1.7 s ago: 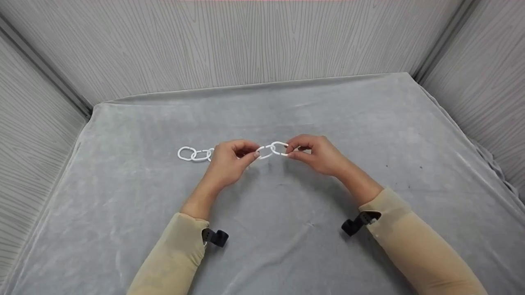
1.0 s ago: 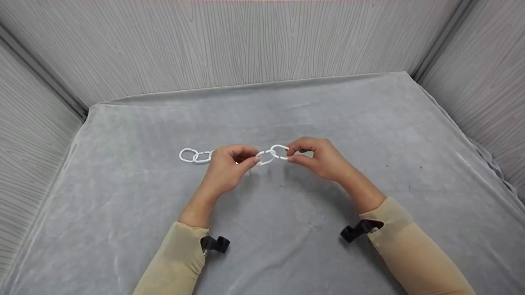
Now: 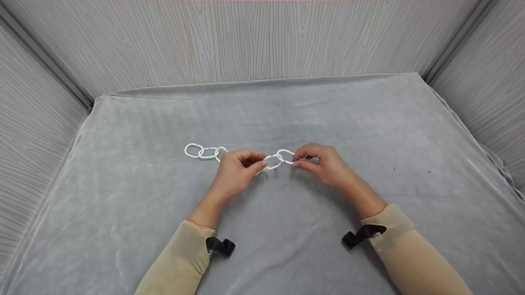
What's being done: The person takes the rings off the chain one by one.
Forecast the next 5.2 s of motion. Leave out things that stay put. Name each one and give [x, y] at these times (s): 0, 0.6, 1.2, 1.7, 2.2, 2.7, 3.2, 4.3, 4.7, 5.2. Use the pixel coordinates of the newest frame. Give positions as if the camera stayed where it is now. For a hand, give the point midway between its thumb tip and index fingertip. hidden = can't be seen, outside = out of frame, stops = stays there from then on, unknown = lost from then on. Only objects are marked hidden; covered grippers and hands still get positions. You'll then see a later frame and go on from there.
white plastic oval ring: [286, 157] [286, 158] [285, 158] [283, 158] [282, 159] [282, 159] [282, 159] [304, 141] [320, 136] [327, 137]
left hand: [264, 158] [267, 160] [270, 162] [270, 164] [271, 166] [272, 167] [272, 167] [268, 165] stops
right hand: [289, 159] [287, 161] [286, 164] [285, 165] [284, 166] [284, 166] [284, 166] [305, 147] [320, 140] [328, 141]

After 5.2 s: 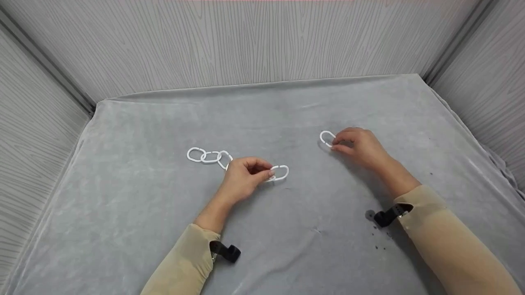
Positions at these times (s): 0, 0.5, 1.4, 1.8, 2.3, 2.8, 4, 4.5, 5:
right hand: [329, 143] [332, 143] [332, 144] [332, 144] [333, 142] [324, 141] [289, 161] [286, 162] [283, 165]

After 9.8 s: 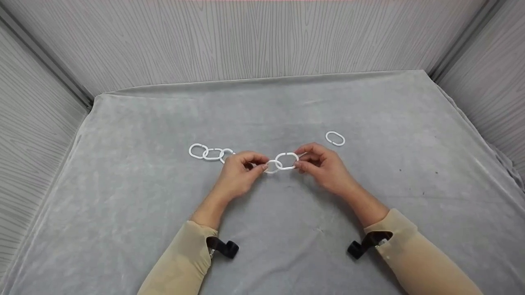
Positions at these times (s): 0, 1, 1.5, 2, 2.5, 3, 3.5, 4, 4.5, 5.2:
white plastic oval ring: [287, 161] [282, 172] [282, 172] [282, 172] [282, 173] stops
right hand: [292, 157] [287, 164] [287, 165] stops

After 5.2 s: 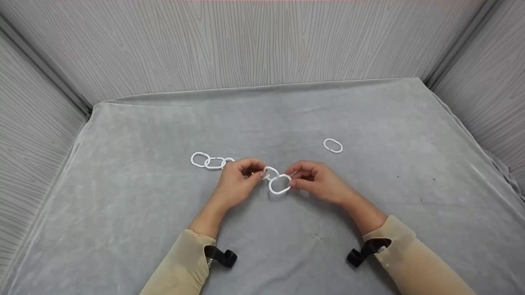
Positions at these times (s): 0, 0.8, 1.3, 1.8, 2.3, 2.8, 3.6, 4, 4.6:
white plastic oval ring: [280, 184] [280, 189] [280, 189] [281, 188] [283, 184] [308, 162] [340, 134] [347, 131] [348, 134]
right hand: [284, 176] [284, 179] [284, 180] [284, 179] [287, 175] [311, 152] [343, 126] [351, 125] [354, 127]

